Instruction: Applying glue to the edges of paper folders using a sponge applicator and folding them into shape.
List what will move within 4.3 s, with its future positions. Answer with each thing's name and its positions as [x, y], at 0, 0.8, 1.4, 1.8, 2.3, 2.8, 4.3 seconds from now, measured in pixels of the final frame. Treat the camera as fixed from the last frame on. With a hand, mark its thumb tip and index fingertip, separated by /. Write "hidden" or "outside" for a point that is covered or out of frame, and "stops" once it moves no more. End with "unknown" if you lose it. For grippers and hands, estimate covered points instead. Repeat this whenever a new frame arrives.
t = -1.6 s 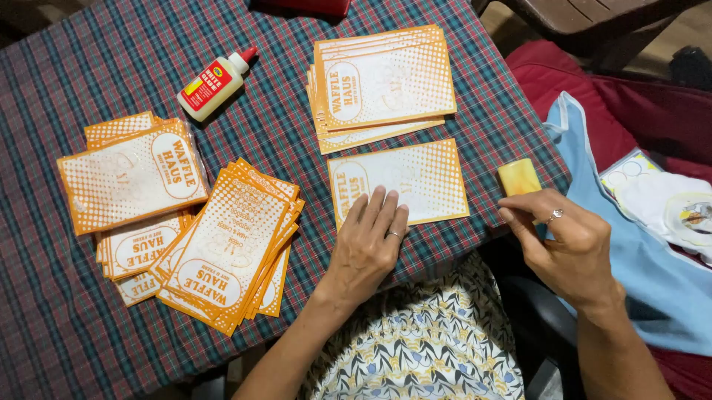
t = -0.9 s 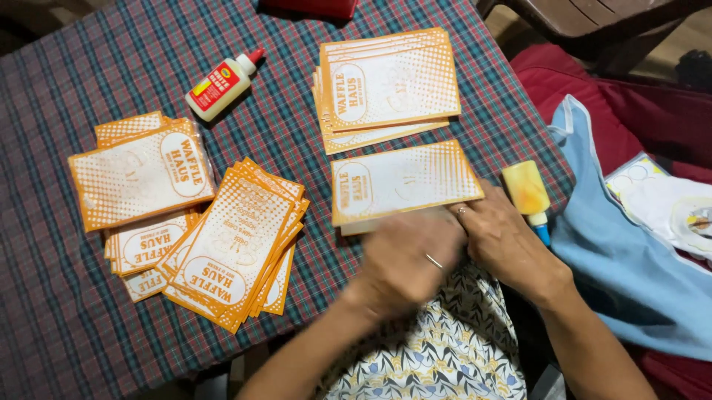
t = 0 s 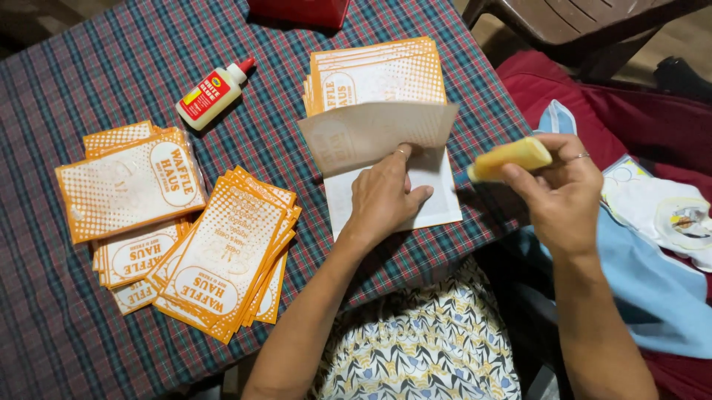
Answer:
yellow glue bottle with blue tip: [508, 160] [482, 139] [504, 193] [445, 215] [370, 230] [511, 197] hidden
orange and white Waffle Haus paper folder: [389, 173] [388, 177] [388, 175] [389, 185] [392, 186] [392, 197] [391, 197]
left hand: [430, 189]/[412, 155] [437, 202]/[406, 176] [433, 196]/[415, 153] [413, 183]/[409, 192] [412, 172]/[419, 167] [387, 256]/[390, 258] [375, 192]/[378, 159]
right hand: [507, 166]/[533, 142] [480, 142]/[500, 130] [508, 198]/[522, 183] [450, 224]/[462, 206] [371, 236]/[383, 214] [510, 187]/[521, 166] [454, 229]/[440, 153]

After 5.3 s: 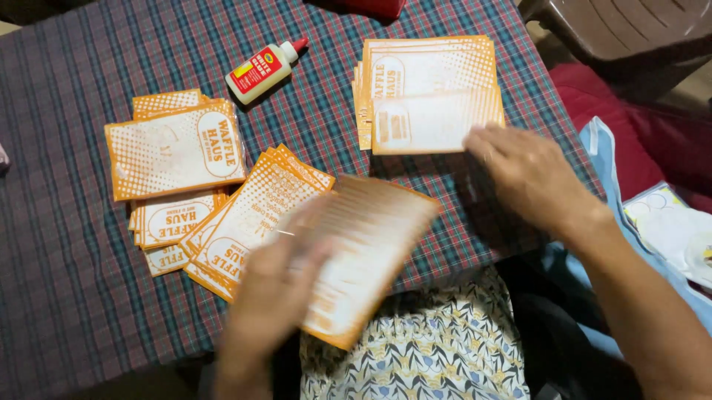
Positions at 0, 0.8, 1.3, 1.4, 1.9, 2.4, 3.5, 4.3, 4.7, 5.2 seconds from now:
yellow glue bottle with blue tip: hidden [563, 199] [563, 199] [563, 199] [563, 199] [563, 199] [563, 199] [581, 182] [543, 183] [535, 155]
orange and white Waffle Haus paper folder: [437, 122] [434, 80] stops
orange and white Waffle Haus paper folder: [354, 258] [435, 206] [432, 200] [434, 198] [435, 201] [429, 200] [427, 195] [425, 194] [423, 185] [430, 188]
left hand: [328, 248]/[324, 202] [409, 242]/[420, 230] [412, 237]/[420, 226] [423, 227]/[418, 222] [447, 213]/[423, 194] [445, 244]/[443, 241] [480, 245]/[485, 197] [468, 229]/[436, 220] [470, 234]/[444, 185] [473, 256]/[462, 161]
right hand: [500, 159]/[470, 141] [531, 241]/[527, 216] [530, 237]/[515, 217] [536, 232]/[521, 213] [507, 233]/[485, 222] [502, 239]/[500, 227] [494, 223]/[491, 213] [557, 189]/[577, 168] [530, 189]/[543, 174] [517, 161]/[538, 145]

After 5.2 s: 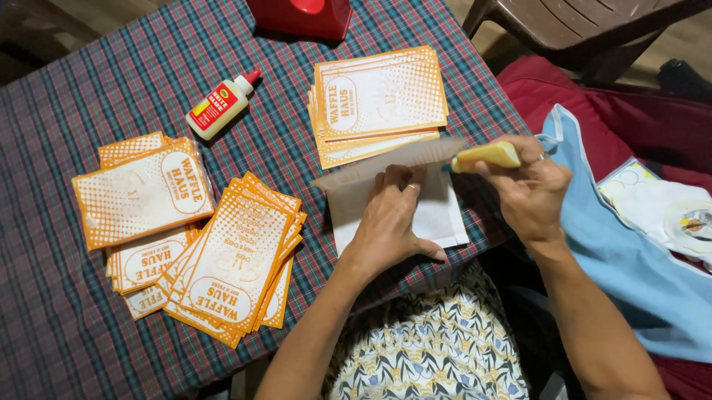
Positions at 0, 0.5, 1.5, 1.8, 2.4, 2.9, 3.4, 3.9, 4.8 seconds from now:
yellow glue bottle with blue tip: [485, 158] [514, 212] [383, 246] [389, 238] [503, 203] [507, 214] stops
orange and white Waffle Haus paper folder: [395, 200] [391, 199] [389, 182] [389, 180] [397, 208] [395, 208] [394, 208] [394, 211] [390, 213]
left hand: [444, 262]/[422, 170] [446, 246]/[421, 165] [403, 199]/[419, 178] [402, 196]/[421, 180] [381, 259]/[390, 250] [361, 256]/[373, 242] [371, 254]/[374, 245] [391, 248]/[372, 254] [456, 264]/[394, 189]
right hand: [475, 163]/[492, 146] [511, 219]/[520, 199] [383, 249]/[382, 231] [389, 244]/[391, 221] [499, 194]/[506, 162] [457, 244]/[445, 233] [459, 235]/[445, 235] [465, 239]/[438, 171] [434, 187]/[429, 149]

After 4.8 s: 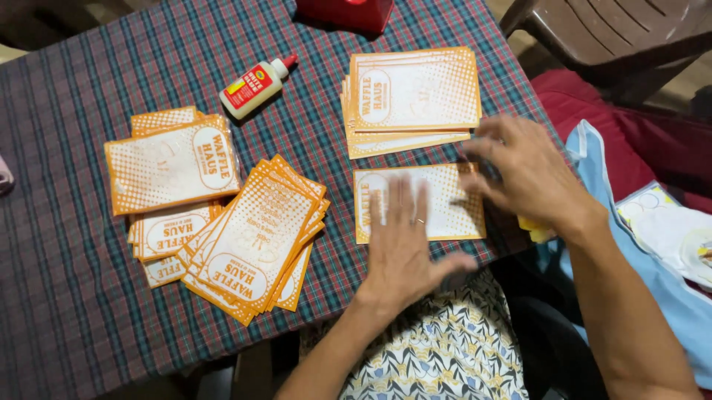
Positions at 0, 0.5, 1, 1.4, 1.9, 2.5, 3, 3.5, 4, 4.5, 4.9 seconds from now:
yellow glue bottle with blue tip: [533, 226] [533, 226] [533, 226] [533, 226] [533, 226] [533, 226] [540, 198] [542, 172] [526, 151] [524, 203] [522, 218]
orange and white Waffle Haus paper folder: [419, 203] [422, 119] [424, 102] stops
orange and white Waffle Haus paper folder: [258, 237] [331, 238] [426, 219] [431, 218] [430, 219] [425, 217] [413, 199] [412, 187] stops
left hand: [478, 262]/[423, 182] [306, 240]/[301, 227] [416, 261]/[412, 237] [415, 248]/[417, 243] [418, 236]/[409, 238] [496, 284]/[481, 280] [437, 219]/[447, 206] [458, 201]/[442, 190] [463, 225]/[455, 159] [467, 225]/[443, 196] [461, 214]/[439, 212]
right hand: [461, 184]/[461, 147] [486, 152]/[446, 133] [478, 264]/[452, 240] [520, 244]/[507, 226] [511, 242]/[484, 241] [492, 251]/[494, 258] [523, 212]/[548, 173] [524, 186]/[545, 168] [513, 158]/[532, 148] [516, 214]/[529, 197] [516, 229]/[531, 216]

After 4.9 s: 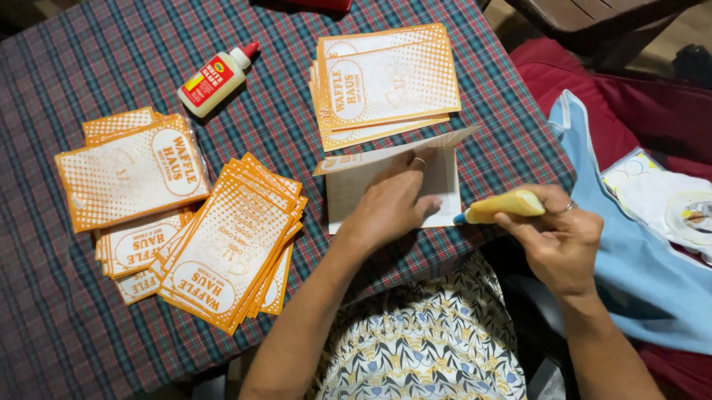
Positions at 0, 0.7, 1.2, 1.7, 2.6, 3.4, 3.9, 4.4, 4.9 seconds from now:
yellow glue bottle with blue tip: [502, 207] [367, 227] [525, 192] [518, 186] stops
orange and white Waffle Haus paper folder: [392, 182] [394, 168] [397, 193] stops
left hand: [442, 203]/[419, 202] [425, 176]/[414, 180] [435, 252]/[441, 244] [365, 242]/[366, 226] [347, 241]/[364, 227] [401, 228]/[389, 228] [395, 210]/[405, 159] [408, 202]/[337, 164] [453, 269]/[395, 172]
right hand: [499, 214]/[513, 200] [364, 233]/[369, 217] [522, 173]/[537, 156] [508, 176]/[524, 150] [457, 232]/[449, 224] [462, 232]/[443, 160] [464, 233]/[441, 158] [466, 234]/[444, 159] [461, 247]/[438, 158]

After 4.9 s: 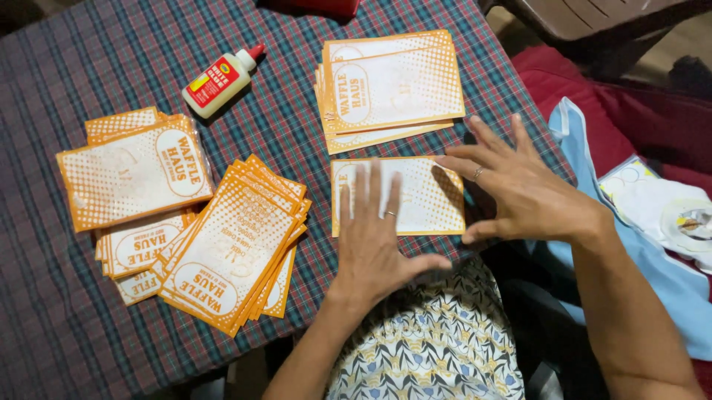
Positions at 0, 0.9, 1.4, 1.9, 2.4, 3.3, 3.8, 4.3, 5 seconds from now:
yellow glue bottle with blue tip: [513, 186] [513, 186] [513, 186] [513, 186] [513, 186] [533, 161] [492, 167] [491, 160] [491, 160]
orange and white Waffle Haus paper folder: [398, 197] [389, 76] stops
orange and white Waffle Haus paper folder: [231, 248] [395, 174] [405, 191] [410, 198] [406, 197] [396, 181] stops
left hand: [452, 267]/[396, 172] [240, 236]/[223, 232] [398, 231]/[392, 224] [391, 216]/[381, 216] [467, 241]/[459, 231] [443, 201]/[422, 166] [443, 191]/[442, 161] [454, 196]/[441, 160] [463, 230]/[438, 164]
right hand: [460, 246]/[438, 159] [468, 212]/[424, 189] [461, 223]/[434, 215] [513, 209]/[485, 221] [458, 222]/[447, 174] [527, 169]/[551, 144] [493, 179]/[494, 169] [462, 219]/[470, 217] [464, 196]/[470, 193]

